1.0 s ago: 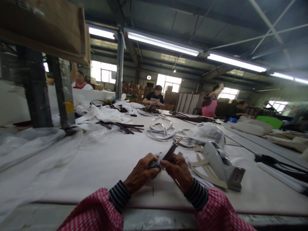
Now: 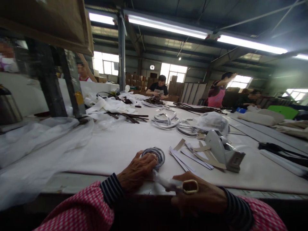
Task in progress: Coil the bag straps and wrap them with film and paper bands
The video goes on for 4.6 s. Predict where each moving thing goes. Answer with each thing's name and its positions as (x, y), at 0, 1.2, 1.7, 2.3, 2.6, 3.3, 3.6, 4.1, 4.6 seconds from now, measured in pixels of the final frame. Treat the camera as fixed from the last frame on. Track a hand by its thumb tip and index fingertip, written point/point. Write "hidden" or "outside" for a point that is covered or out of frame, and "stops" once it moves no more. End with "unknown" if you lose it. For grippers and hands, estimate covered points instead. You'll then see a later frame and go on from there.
film-wrapped bag strap with gold clasp: (154, 158) (153, 163) (152, 166) (149, 165) (150, 165) (156, 171) (155, 170) (154, 162) (156, 159)
left hand: (152, 169)/(158, 166) (149, 169)/(154, 171) (134, 161)/(133, 164) (136, 165)/(140, 168) (141, 178)/(149, 175) (155, 175)/(155, 165) (159, 177)/(156, 172) (151, 168)/(154, 167) (157, 170)/(156, 170)
right hand: (173, 198)/(174, 202) (156, 156)/(151, 156) (155, 160)/(150, 162) (155, 159)/(149, 160) (155, 157)/(150, 158) (156, 158)/(154, 161) (155, 158)/(153, 159) (163, 173)/(157, 166) (161, 167)/(159, 166)

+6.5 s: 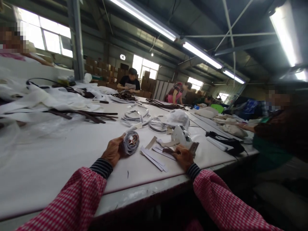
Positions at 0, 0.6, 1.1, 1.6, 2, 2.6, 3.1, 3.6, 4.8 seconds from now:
film-wrapped bag strap with gold clasp: (130, 142) (131, 139) (132, 140) (132, 143) (124, 159) (122, 157) (124, 162) (122, 156) (122, 161)
tan and white paper band: (169, 151) (157, 140) (143, 148) (137, 148) (133, 172) (129, 166) (126, 160) (126, 161) (123, 170)
left hand: (128, 134)/(129, 134) (128, 131)/(130, 132) (133, 133)/(133, 139) (135, 137)/(133, 143) (130, 164)/(127, 169) (125, 167)/(127, 166) (127, 170)/(127, 158) (128, 170)/(127, 167) (124, 174)/(125, 169)
right hand: (173, 152)/(175, 155) (160, 143)/(163, 148) (134, 140)/(135, 144) (143, 154)/(139, 158) (134, 173)/(132, 178) (132, 164)/(128, 168) (127, 164)/(128, 161) (127, 162)/(128, 164) (136, 178)/(125, 167)

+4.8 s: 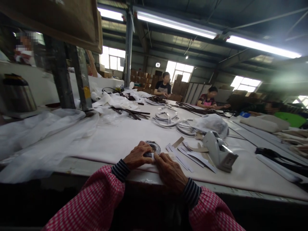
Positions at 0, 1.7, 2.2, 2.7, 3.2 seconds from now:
film-wrapped bag strap with gold clasp: (152, 150) hidden (151, 140) (150, 138) (147, 139)
tan and white paper band: (152, 157) hidden (151, 140) (149, 139) (147, 139)
piece of clear tape: hidden (234, 155) (233, 161) (153, 138) (149, 141)
right hand: (161, 167)/(154, 155) (235, 154)/(240, 158) (231, 160)/(238, 168) (151, 138)/(155, 143) (148, 138)/(153, 145)

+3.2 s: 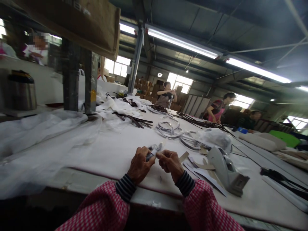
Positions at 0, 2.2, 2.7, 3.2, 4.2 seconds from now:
long dark bag strap in film sleeve: hidden (153, 143) (149, 140) (158, 172) hidden
left hand: (154, 156)/(151, 157) (128, 177)/(128, 169) (150, 141)/(148, 140) (137, 192)/(131, 196) outside
right hand: (156, 152)/(160, 158) (148, 168)/(143, 164) (149, 164)/(145, 166) (169, 141)/(166, 140) unknown

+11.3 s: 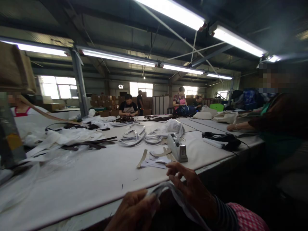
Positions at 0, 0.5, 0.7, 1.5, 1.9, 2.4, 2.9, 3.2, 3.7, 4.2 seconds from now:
long dark bag strap in film sleeve: (161, 189) (138, 141) (141, 144) (142, 178) (136, 164) (119, 163) (100, 179) (110, 152) (118, 164) (124, 177)
right hand: (170, 179)/(166, 170) (152, 176)/(146, 180) (157, 191)/(153, 206) (157, 172)/(154, 173) (142, 159)/(138, 157) (140, 162)/(144, 172) (155, 180)/(151, 165) (131, 174)/(125, 184) (129, 178)/(130, 198) (136, 180)/(132, 175)

